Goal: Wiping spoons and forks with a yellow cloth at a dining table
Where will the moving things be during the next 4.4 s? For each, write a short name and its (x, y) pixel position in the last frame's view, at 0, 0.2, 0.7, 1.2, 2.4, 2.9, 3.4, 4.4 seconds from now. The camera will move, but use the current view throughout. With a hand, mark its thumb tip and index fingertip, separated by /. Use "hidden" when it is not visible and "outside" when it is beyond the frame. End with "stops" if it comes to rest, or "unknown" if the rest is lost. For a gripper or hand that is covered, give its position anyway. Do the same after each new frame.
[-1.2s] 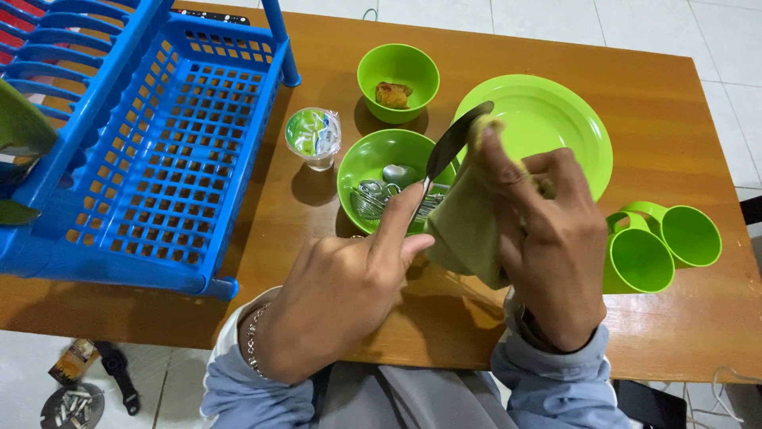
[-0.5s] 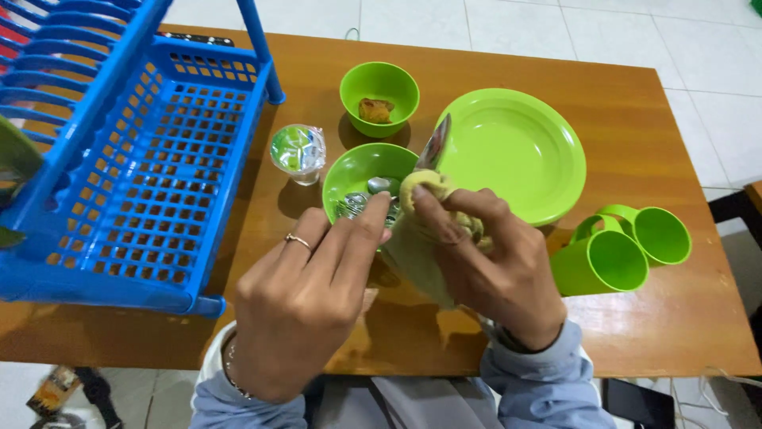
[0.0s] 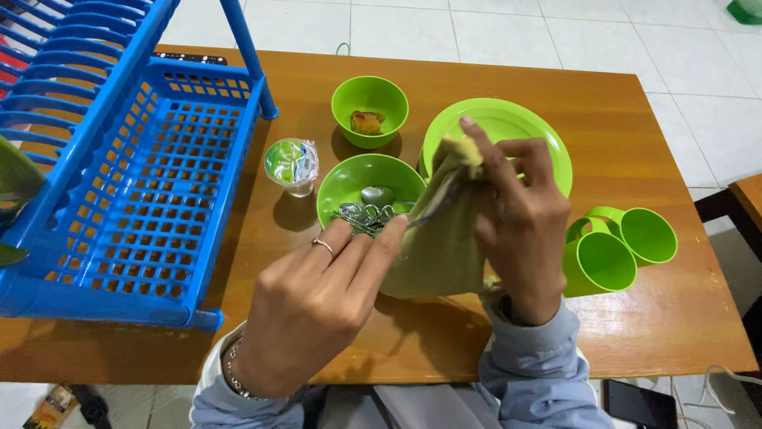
yellow cloth: (441, 232) (444, 232) (428, 243) (446, 230) (471, 270) (460, 243) (449, 253) (461, 276)
large metal spoon: (421, 217) (414, 203) (426, 193) hidden hidden (409, 233) (411, 240) hidden
left hand: (377, 230)/(396, 219) (383, 223)/(390, 205) (388, 224)/(393, 202) (368, 241)/(396, 220) (437, 272)/(445, 255) (511, 388)/(498, 384) (416, 411)/(363, 300) (396, 286)/(419, 280)
right hand: (494, 184)/(469, 129) (489, 202)/(484, 172) (469, 224)/(452, 193) (503, 199)/(527, 175) (513, 218)/(509, 251) (502, 182)/(524, 224) (487, 194)/(504, 224) (488, 230)/(502, 249)

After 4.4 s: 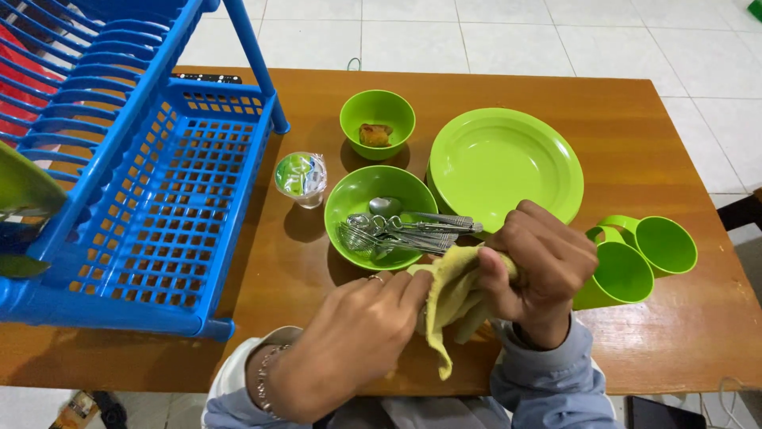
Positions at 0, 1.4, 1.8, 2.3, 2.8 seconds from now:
yellow cloth: (458, 292) (489, 254) (451, 267) (422, 258) (414, 258)
large metal spoon: hidden (430, 278) (412, 237) (403, 203) (393, 208)
left hand: (397, 300)/(420, 295) (360, 311)/(395, 279) (390, 263)/(383, 238) (373, 230)/(379, 216) (362, 229)/(369, 211)
right hand: (483, 246)/(501, 264) (539, 161)/(545, 167) (468, 196)/(490, 190) (441, 192)/(443, 181) (430, 192)/(437, 181)

